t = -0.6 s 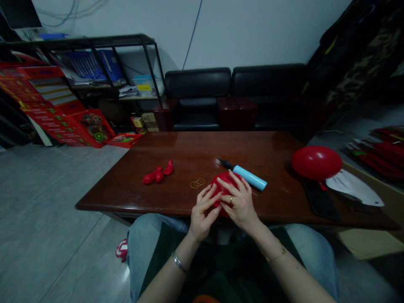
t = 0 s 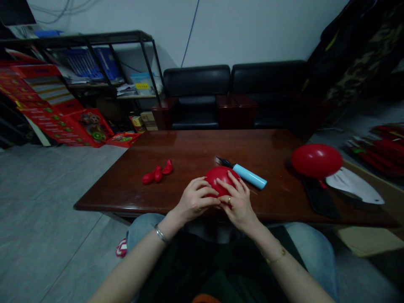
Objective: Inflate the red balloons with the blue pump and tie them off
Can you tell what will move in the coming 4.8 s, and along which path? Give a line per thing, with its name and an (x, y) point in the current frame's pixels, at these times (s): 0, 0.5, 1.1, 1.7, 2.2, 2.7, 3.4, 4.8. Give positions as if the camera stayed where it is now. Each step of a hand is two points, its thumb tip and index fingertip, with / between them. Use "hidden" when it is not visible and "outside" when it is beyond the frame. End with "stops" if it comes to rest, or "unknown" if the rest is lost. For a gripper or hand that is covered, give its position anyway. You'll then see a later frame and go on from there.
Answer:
inflated red balloon: (222, 184) (225, 185) (222, 190) (223, 194) (226, 190) (224, 189) (226, 192) (228, 194)
yellow rubber band: hidden hidden hidden (223, 195) (229, 193) hidden hidden (225, 219)
left hand: (218, 205)/(222, 204) (220, 206)/(220, 207) (213, 208)/(221, 212) (223, 203)/(223, 191) (220, 197)/(226, 196) (219, 207)/(231, 207) (215, 205)/(224, 211) (220, 225)/(228, 222)
right hand: (221, 200)/(216, 201) (221, 203)/(218, 205) (227, 201)/(218, 200) (226, 198)/(220, 194) (237, 194)/(234, 190) (237, 202)/(223, 205) (231, 206)/(226, 212) unknown

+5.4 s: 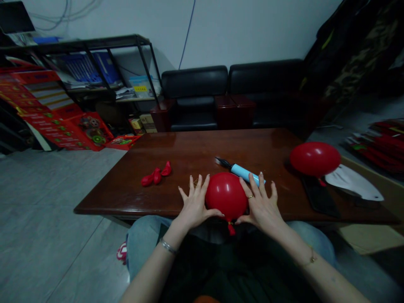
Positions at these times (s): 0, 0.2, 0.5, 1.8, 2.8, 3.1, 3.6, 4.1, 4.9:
inflated red balloon: (227, 196) (228, 197) (229, 197) (283, 181) (302, 177) (305, 177) (305, 178) (301, 179) (301, 179)
left hand: (222, 215)/(209, 177) (225, 224)/(210, 177) (228, 223)/(212, 177) (278, 203)/(271, 160) (295, 191)/(291, 157) (296, 192)/(293, 158) (296, 196)/(291, 159) unknown
right hand: (234, 217)/(242, 179) (233, 217)/(243, 179) (235, 214)/(245, 180) (288, 200)/(313, 174) (303, 194)/(332, 171) (304, 195)/(336, 171) (308, 197)/(335, 172) (310, 201)/(336, 174) unknown

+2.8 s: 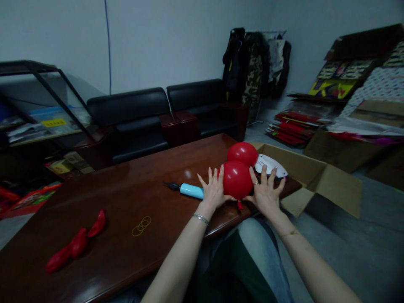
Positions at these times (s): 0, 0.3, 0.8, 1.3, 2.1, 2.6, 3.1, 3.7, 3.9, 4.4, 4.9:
inflated red balloon: (237, 179) (239, 178) (239, 179) (238, 181) (236, 183) (234, 183) (231, 186) (229, 189) stops

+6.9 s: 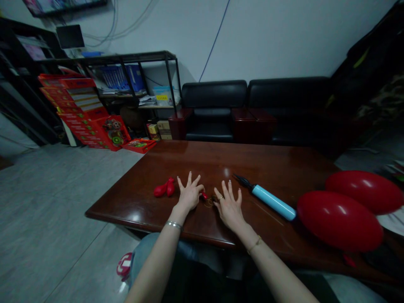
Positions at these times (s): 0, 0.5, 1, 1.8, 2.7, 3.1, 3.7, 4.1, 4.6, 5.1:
small red balloon: (203, 194) (208, 198) (206, 195) (201, 193) (203, 189) (203, 189) (202, 187) (203, 189) (207, 198) (210, 202)
blue hand pump: (268, 199) (268, 199) (268, 199) (269, 200) (254, 200) (249, 211) (249, 217) stops
left hand: (200, 193)/(203, 194) (205, 196)/(208, 197) (209, 202)/(210, 201) (203, 193)/(203, 193) (204, 195)/(205, 194) (204, 195)/(205, 194) (208, 195)/(209, 195) (211, 197)/(211, 196) (210, 198)/(212, 196) (214, 202)/(216, 198)
right hand: (217, 202)/(215, 189) (216, 200)/(211, 199) (216, 199)/(211, 199) (240, 191)/(243, 180) (247, 195)/(248, 191) (240, 210)/(242, 204) (241, 217)/(244, 215) (240, 216)/(241, 211) (242, 217)/(242, 210) (241, 216)/(239, 207)

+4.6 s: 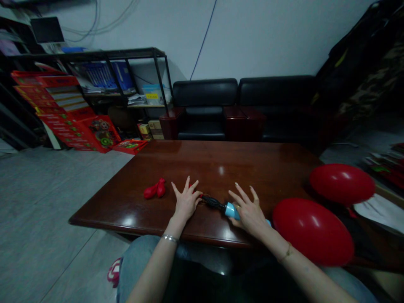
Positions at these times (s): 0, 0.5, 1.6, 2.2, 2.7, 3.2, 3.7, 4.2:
inflated red balloon: (312, 232) (312, 232) (312, 232) (317, 205) (321, 199) (340, 234) stops
small red balloon: (198, 197) (201, 201) (209, 203) (203, 198) (203, 198) (204, 199) (203, 200) (195, 195)
blue hand pump: (239, 213) (239, 212) (244, 206) (239, 197) (240, 199) (242, 202) (239, 205) (240, 214)
left hand: (200, 197)/(203, 195) (204, 201)/(207, 197) (212, 201)/(214, 201) (205, 198)/(206, 197) (206, 199)/(206, 198) (206, 200)/(208, 198) (206, 200)/(209, 196) (198, 192)/(200, 194)
right hand: (231, 214)/(231, 207) (230, 213)/(229, 204) (238, 211)/(236, 197) (291, 217)/(299, 194) (301, 205)/(306, 188) (261, 210)/(264, 189) (241, 210)/(237, 196) (238, 218)/(238, 206)

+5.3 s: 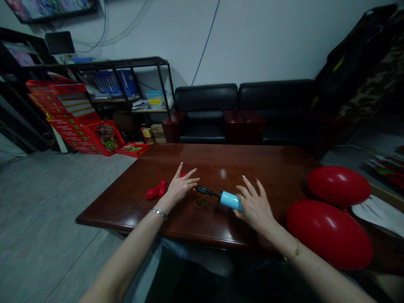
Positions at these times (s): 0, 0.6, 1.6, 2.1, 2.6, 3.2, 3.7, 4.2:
small red balloon: (184, 178) (181, 184) (179, 182) (176, 183) (181, 188) (170, 185) (183, 186) (175, 186)
blue hand pump: (236, 204) (233, 204) (231, 207) (241, 214) (233, 210) (250, 220) (236, 212) (257, 222)
left hand: (195, 185)/(199, 187) (199, 188)/(201, 191) (197, 187)/(198, 190) (193, 190)/(194, 192) (201, 192)/(202, 195) (186, 190)/(187, 192) (203, 193)/(206, 195) (191, 191)/(193, 193)
right hand: (235, 208)/(236, 198) (230, 205)/(228, 198) (228, 207)/(227, 201) (238, 217)/(240, 210) (229, 211)/(229, 206) (248, 222)/(250, 214) (231, 214)/(233, 209) (255, 223)/(255, 216)

